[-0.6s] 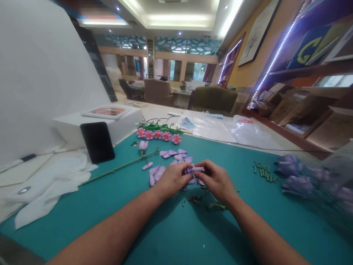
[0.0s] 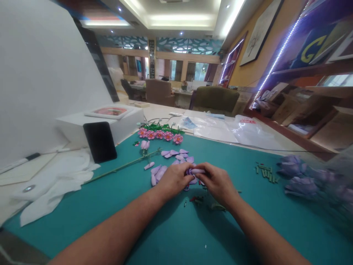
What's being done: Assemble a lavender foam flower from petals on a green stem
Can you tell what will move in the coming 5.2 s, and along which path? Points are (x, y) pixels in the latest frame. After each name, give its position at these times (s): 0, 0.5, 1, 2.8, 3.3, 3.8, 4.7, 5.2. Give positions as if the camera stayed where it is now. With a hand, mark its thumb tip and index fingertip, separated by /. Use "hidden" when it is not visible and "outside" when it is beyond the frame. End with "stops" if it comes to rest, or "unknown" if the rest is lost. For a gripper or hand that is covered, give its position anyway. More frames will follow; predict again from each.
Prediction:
lavender flower head: (189, 172) (190, 173) (191, 173) (175, 151) (177, 152) (179, 155) (188, 164) (191, 171)
lavender petal: hidden hidden hidden hidden hidden hidden (211, 173) (199, 174)
left hand: (194, 177)/(197, 172) (194, 177)/(196, 174) (194, 177)/(198, 172) (182, 156)/(177, 151) (183, 158)/(178, 153) (186, 160)/(182, 156) (193, 172)/(190, 166) (196, 173)/(195, 171)

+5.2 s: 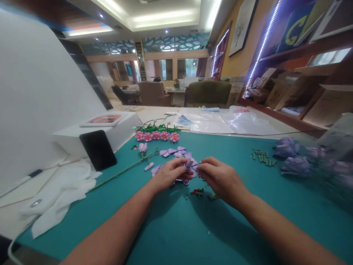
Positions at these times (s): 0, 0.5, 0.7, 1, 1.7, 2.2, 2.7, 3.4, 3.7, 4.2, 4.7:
lavender flower head: (188, 166) (188, 167) (188, 167) (189, 168) (186, 161) (185, 157) (186, 159) (187, 162) (188, 162) (189, 163) (190, 165)
lavender petal: (195, 167) (195, 170) (195, 170) (195, 171) (192, 158) (190, 155) (192, 156) (193, 159) (194, 158) (195, 159) (197, 160)
lavender petal: hidden hidden hidden hidden hidden (197, 168) (197, 168) (191, 173) stops
left hand: (192, 167)/(192, 165) (193, 170)/(193, 168) (193, 171)/(194, 170) (194, 172)/(193, 172) (189, 164)/(188, 160) (187, 161)/(186, 156) (190, 164)/(187, 158) (190, 165)/(187, 160) (191, 165)/(189, 160) (192, 165)/(190, 162) (192, 166)/(190, 163)
right hand: (201, 171)/(196, 173) (203, 171)/(198, 175) (203, 171)/(197, 176) (203, 171)/(198, 177) (210, 161)/(205, 160) (200, 170)/(195, 166) (201, 170)/(199, 172) (198, 175)/(195, 178) (196, 177)/(193, 180) stops

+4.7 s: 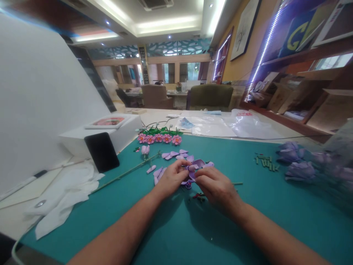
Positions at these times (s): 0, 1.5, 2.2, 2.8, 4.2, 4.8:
lavender flower head: (192, 169) (189, 164) (161, 145) (160, 146) (183, 161) (185, 162)
lavender petal: hidden hidden hidden (184, 154) (194, 170) (191, 169)
left hand: (195, 170)/(192, 166) (193, 175)/(193, 169) (166, 151)/(166, 148) (167, 151)/(166, 149) (191, 165)/(188, 161) (191, 166)/(189, 162)
right hand: (200, 179)/(194, 185) (207, 168)/(202, 161) (198, 164)/(194, 163) (185, 156)/(186, 156) (197, 172)/(194, 172) (196, 172)/(191, 173)

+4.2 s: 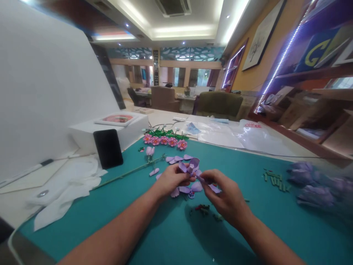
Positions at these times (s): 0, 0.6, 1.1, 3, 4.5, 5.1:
lavender flower head: (190, 169) (192, 170) (192, 170) (195, 175) (198, 181) (198, 182)
left hand: (199, 174)/(194, 169) (199, 175)/(195, 170) (198, 176)/(195, 170) (199, 179)/(198, 172) (198, 183)/(201, 182) (194, 188)/(203, 182)
right hand: (204, 183)/(201, 182) (203, 183)/(198, 183) (202, 183)/(197, 183) (197, 188)/(202, 161) (194, 188)/(192, 171) (197, 185)/(191, 175)

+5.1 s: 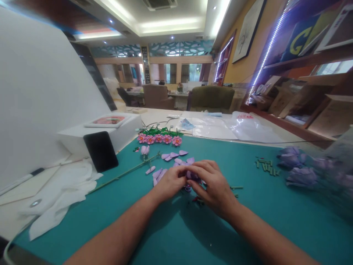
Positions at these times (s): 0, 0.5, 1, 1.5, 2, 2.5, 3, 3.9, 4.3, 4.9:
lavender flower head: (192, 175) (192, 173) (191, 170) (180, 157) (180, 157) (180, 158) (180, 157) (187, 160) stops
left hand: (189, 181)/(198, 175) (191, 179)/(199, 173) (199, 175)/(198, 171) (185, 164)/(185, 161) (185, 167)/(185, 163) (184, 166)/(185, 163) (185, 164)/(184, 161) (188, 168)/(189, 163) stops
right hand: (191, 178)/(184, 169) (189, 180)/(186, 165) (192, 177)/(188, 161) (207, 162)/(202, 159) (194, 179)/(191, 174) (198, 175)/(194, 172) (197, 171)/(197, 174) (198, 175)/(200, 184) stops

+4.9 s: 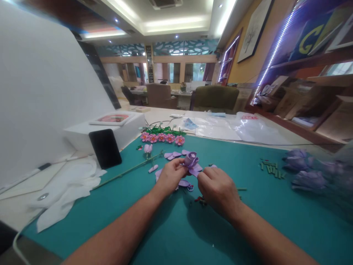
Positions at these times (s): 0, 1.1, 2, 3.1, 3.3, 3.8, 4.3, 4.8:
lavender flower head: (191, 160) (192, 161) (183, 157) (185, 158) (186, 159) (187, 161) stops
lavender petal: (195, 170) (195, 170) (185, 167) (186, 169) (187, 170) (187, 174) stops
lavender petal: hidden hidden (211, 180) (211, 181) (207, 179) (204, 170) (200, 167) (200, 166)
left hand: (193, 167)/(192, 163) (193, 166)/(193, 162) (186, 165)/(188, 160) (187, 166)/(189, 160) (188, 167)/(190, 161) (189, 169)/(192, 164) (192, 169)/(194, 166) (191, 172)/(192, 167)
right hand: (202, 174)/(203, 186) (202, 174)/(202, 185) (218, 171)/(213, 172) (211, 180)/(211, 180) (211, 179)/(210, 181) (209, 171)/(205, 171) (205, 170)/(202, 172) (204, 167)/(203, 169)

